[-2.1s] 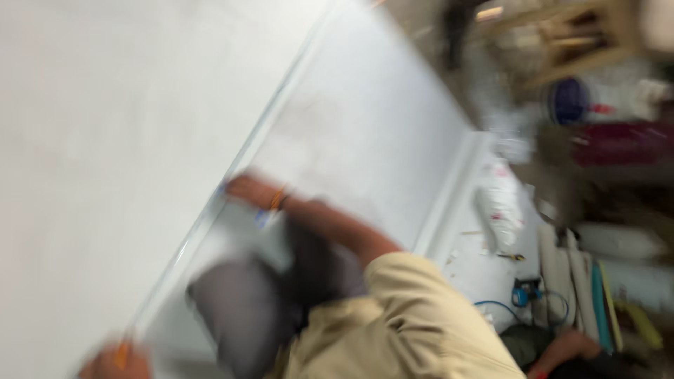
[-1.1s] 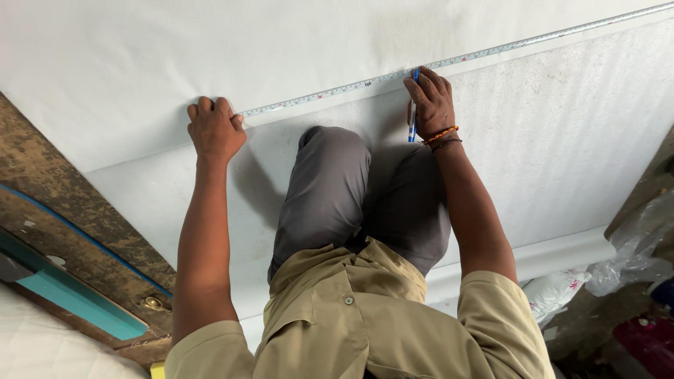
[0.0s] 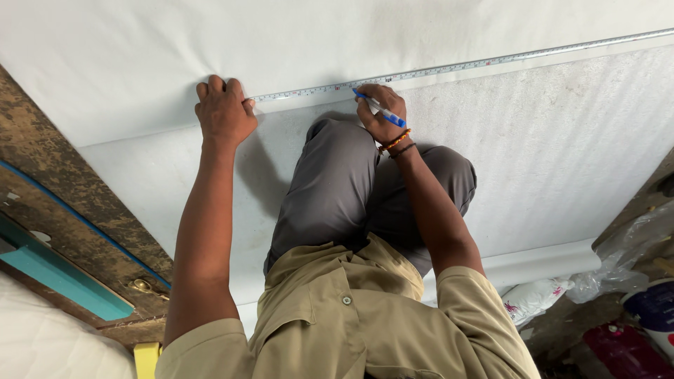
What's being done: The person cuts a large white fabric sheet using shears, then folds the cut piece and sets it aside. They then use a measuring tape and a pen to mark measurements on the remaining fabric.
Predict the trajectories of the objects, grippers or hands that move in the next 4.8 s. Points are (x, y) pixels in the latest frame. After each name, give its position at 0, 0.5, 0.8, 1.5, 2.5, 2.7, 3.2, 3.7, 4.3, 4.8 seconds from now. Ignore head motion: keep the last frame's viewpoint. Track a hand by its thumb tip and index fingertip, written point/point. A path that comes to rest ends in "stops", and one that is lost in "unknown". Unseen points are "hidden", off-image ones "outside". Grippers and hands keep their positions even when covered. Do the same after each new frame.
yellow measuring tape with metal blade: (411, 75) (409, 76) (410, 76) (407, 74) (408, 74) (406, 75) (402, 76) (403, 77) (394, 79) (318, 88)
blue and white pen: (379, 107) (378, 106) (379, 106) (380, 111) (307, 94) (307, 95) (305, 95) (306, 96) (282, 119) (290, 113)
left hand: (250, 104)/(238, 101) (250, 104)/(238, 100) (250, 104)/(239, 101) (257, 98)/(243, 87) (259, 106)/(256, 86) (261, 103)/(255, 82) (263, 103)/(256, 80) (261, 105)/(257, 84) (261, 88)/(258, 80) (139, 99)/(128, 102)
right hand: (363, 99)/(360, 90) (361, 100)/(358, 92) (361, 100)/(359, 93) (360, 93)/(355, 84) (290, 96)/(289, 93) (288, 95)/(287, 91) (288, 95)/(287, 92) (286, 92)/(284, 90) (284, 111)/(266, 100) (291, 107)/(277, 93)

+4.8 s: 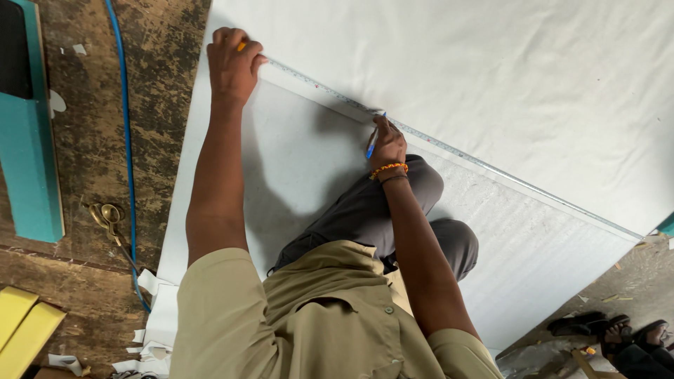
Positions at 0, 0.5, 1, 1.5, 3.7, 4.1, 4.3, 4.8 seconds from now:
yellow measuring tape with metal blade: (416, 133) (408, 128) (393, 120) (388, 119) hidden hidden (390, 126) (479, 126)
blue and white pen: (375, 137) (384, 144) (383, 139) (329, 143) (415, 263) (413, 249) (410, 246) (417, 198)
left hand: (271, 54)/(261, 49) (266, 62)/(264, 67) (260, 68)/(264, 69) (261, 69)/(263, 71) unknown
right hand: (378, 134)/(376, 118) (385, 136)/(381, 124) (379, 129)/(381, 116) (314, 135)/(309, 129) (413, 252)/(417, 246) (406, 246)/(415, 237) (410, 240)/(413, 232) (412, 192)/(423, 189)

